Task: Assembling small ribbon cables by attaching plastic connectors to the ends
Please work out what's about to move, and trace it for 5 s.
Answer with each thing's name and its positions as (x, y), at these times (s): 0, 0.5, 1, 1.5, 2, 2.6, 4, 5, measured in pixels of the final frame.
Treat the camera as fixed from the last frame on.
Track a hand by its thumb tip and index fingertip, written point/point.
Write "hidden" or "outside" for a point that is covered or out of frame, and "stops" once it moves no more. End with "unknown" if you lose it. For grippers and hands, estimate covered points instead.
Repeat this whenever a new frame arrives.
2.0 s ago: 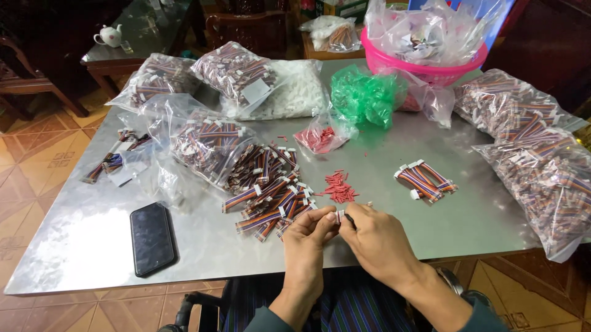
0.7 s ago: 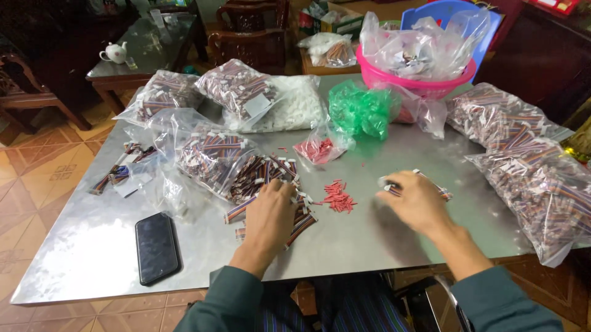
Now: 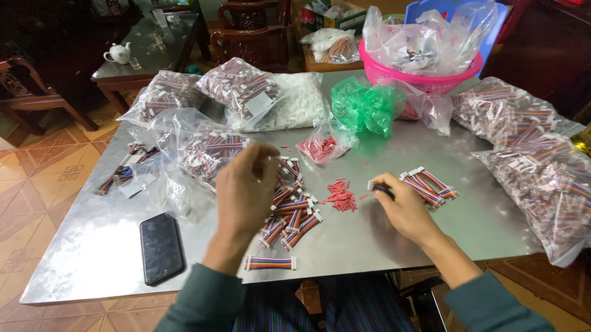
small black hand tool: (382, 189) (362, 222) (360, 234) (365, 228) (362, 227) (367, 221) hidden (371, 220)
striped ribbon cable: hidden (338, 213) (341, 222) (357, 223) (360, 219) (358, 219) (409, 173) (409, 173)
striped ribbon cable: (271, 263) (271, 263) (271, 263) (271, 263) (271, 263) (271, 263) hidden (335, 210)
left hand: (274, 162)/(277, 154) (328, 214)/(330, 207) (339, 221)/(343, 214) (346, 223)/(347, 216) (343, 221)/(345, 215) (346, 220)/(348, 211) (253, 183)/(252, 179) (313, 220)/(312, 214)
right hand: (376, 192)/(371, 186) (348, 217)/(340, 200) (342, 232)/(337, 216) (361, 228)/(376, 238) (355, 226)/(367, 237) (357, 227)/(359, 219) (327, 199)/(320, 193) (350, 220)/(346, 216)

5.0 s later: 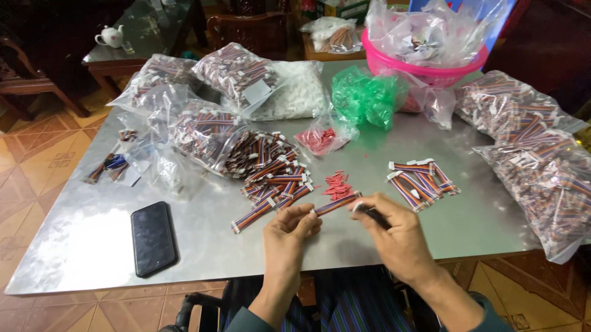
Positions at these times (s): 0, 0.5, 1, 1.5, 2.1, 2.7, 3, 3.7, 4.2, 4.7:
small black hand tool: (374, 215) (359, 231) (349, 233) (348, 225) (358, 218) (360, 176) (361, 179) (369, 221) (349, 232) (350, 229)
striped ribbon cable: (336, 204) (347, 212) (335, 220) (343, 221) (353, 218) (415, 168) stops
striped ribbon cable: hidden hidden hidden hidden hidden hidden hidden (324, 189) (336, 213) (337, 219)
left hand: (313, 214)/(312, 208) (327, 218)/(330, 211) (329, 218)/(333, 211) (332, 220)/(335, 214) (337, 220)/(342, 212) (301, 187)/(302, 176) (276, 153)/(282, 142) (317, 216)/(309, 202) (323, 216)/(321, 209) (328, 215)/(330, 209)
right hand: (352, 215)/(348, 210) (344, 225)/(338, 206) (335, 230)/(326, 207) (343, 224)/(354, 232) (347, 229)/(350, 217) (355, 181)/(351, 174) (357, 181)/(357, 177) (348, 221)/(343, 211) (344, 222)/(331, 207) (336, 225)/(328, 209)

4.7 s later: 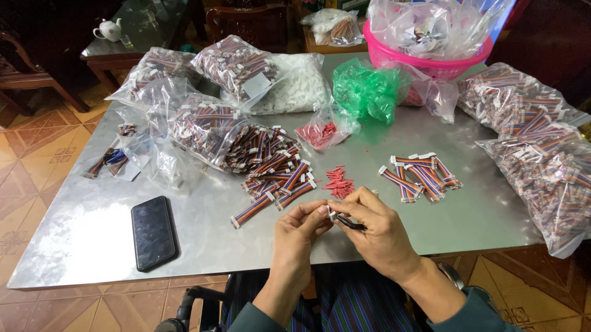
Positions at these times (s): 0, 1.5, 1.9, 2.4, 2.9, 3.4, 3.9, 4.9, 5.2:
small black hand tool: (349, 222) (390, 182) (357, 164) (388, 169) (367, 211) (349, 225) (349, 214) (351, 219) (355, 217)
striped ribbon cable: (336, 213) (381, 174) hidden hidden hidden hidden hidden hidden hidden
striped ribbon cable: hidden hidden hidden hidden (331, 193) (339, 207) (339, 204) (345, 207) (341, 210)
left hand: (326, 208)/(329, 202) (326, 187)/(324, 170) (307, 171)/(306, 161) (296, 167)/(298, 160) (321, 215)/(313, 205) (324, 210)/(327, 200) (324, 210)/(327, 203) stops
right hand: (335, 219)/(327, 203) (391, 193)/(385, 179) (351, 168)/(347, 161) (385, 173)/(379, 168) (347, 209)/(336, 195) (337, 218)/(328, 201) (327, 226)/(325, 199) (330, 219)/(324, 204) (334, 219)/(323, 206)

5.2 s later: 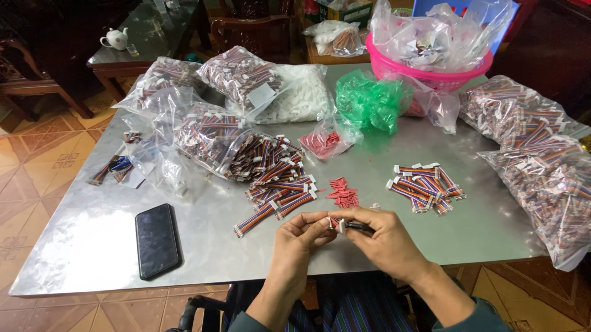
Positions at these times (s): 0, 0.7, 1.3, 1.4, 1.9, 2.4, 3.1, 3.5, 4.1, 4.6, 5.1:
small black hand tool: (359, 227) (357, 229) (356, 228) (358, 228) (349, 234) (349, 229) (365, 227) (374, 214) (385, 197) (379, 201) (385, 196)
striped ribbon cable: (345, 219) (347, 217) (345, 218) (345, 219) (346, 221) (347, 220) (353, 227) (415, 185) hidden hidden hidden
striped ribbon cable: (255, 219) (255, 219) (255, 219) (255, 219) (255, 219) (255, 219) (255, 219) (270, 215) (292, 209) (311, 205) (323, 229)
left hand: (329, 221)/(332, 215) (329, 222)/(332, 217) (328, 220)/(333, 214) (328, 220)/(333, 216) (327, 221)/(331, 218) (332, 223)/(334, 218) (342, 230)/(341, 226) (278, 214)/(267, 198) (269, 200)/(273, 186) (289, 201)/(290, 194) (304, 233)/(312, 220)
right hand: (338, 229)/(328, 215) (336, 230)/(331, 216) (333, 230)/(330, 213) (335, 230)/(331, 213) (331, 232)/(326, 215) (340, 227)/(351, 236) (357, 232)/(361, 229) (411, 196)/(419, 186) (374, 202)/(369, 203) (374, 205)/(374, 204) (380, 199)/(374, 195)

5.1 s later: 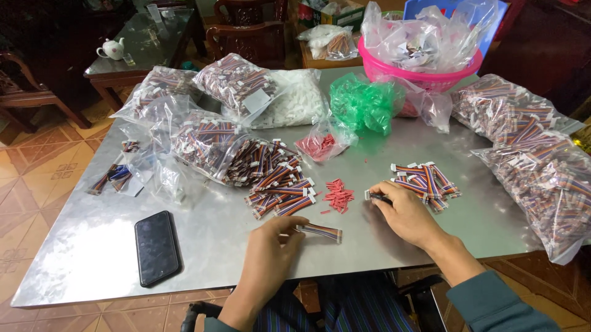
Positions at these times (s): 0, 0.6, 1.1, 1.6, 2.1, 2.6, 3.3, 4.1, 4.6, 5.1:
small black hand tool: (380, 197) (362, 228) (348, 237) (352, 223) (339, 228) (401, 187) (355, 208) (356, 217) (346, 233) (350, 220)
striped ribbon cable: (319, 231) (330, 215) (336, 221) (339, 218) (342, 219) (398, 191) hidden hidden hidden hidden
left hand: (300, 236)/(308, 223) (313, 220)/(314, 210) (323, 223)/(326, 215) (324, 222)/(327, 215) (330, 225)/(330, 219) (307, 204)/(310, 190) (285, 171)/(286, 163) (319, 225)/(322, 214) (321, 222)/(326, 215) (323, 221)/(325, 215)
right hand: (376, 201)/(369, 196) (344, 227)/(333, 207) (330, 233)/(325, 218) (342, 224)/(353, 235) (337, 229)/(346, 238) (396, 203)/(398, 182) (354, 214)/(351, 207) (333, 224)/(330, 219) (328, 231)/(322, 215) (341, 221)/(347, 229)

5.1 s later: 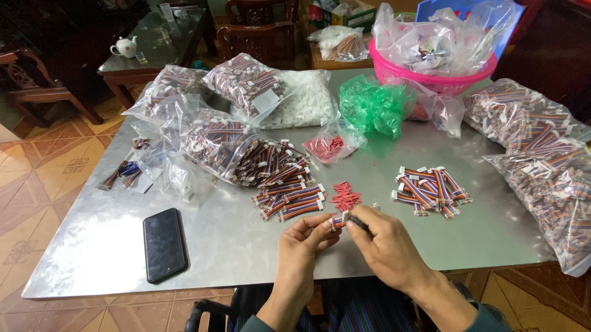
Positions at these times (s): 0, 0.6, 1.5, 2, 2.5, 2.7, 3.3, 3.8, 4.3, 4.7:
small black hand tool: (358, 222) (348, 229) (386, 202) (335, 212) (380, 205) (372, 214) (352, 231) (349, 235) (352, 228) (345, 230)
striped ribbon cable: hidden hidden hidden hidden (328, 203) (332, 214) (337, 219) (333, 222) (343, 223) (344, 220)
left hand: (331, 223)/(333, 217) (336, 225)/(336, 220) (322, 212)/(323, 210) (310, 202)/(314, 197) (314, 216)/(310, 212) (318, 218)/(319, 210) (326, 221)/(326, 213) (327, 222)/(331, 215) (331, 223)/(331, 218) (332, 226)/(332, 219)
right hand: (349, 224)/(356, 232) (344, 229)/(354, 238) (371, 210)/(376, 207) (339, 220)/(337, 211) (352, 219)/(360, 213) (343, 223)/(339, 211) (335, 229)/(328, 212) (332, 232)/(326, 212) (344, 228)/(353, 235) (338, 231)/(346, 232)

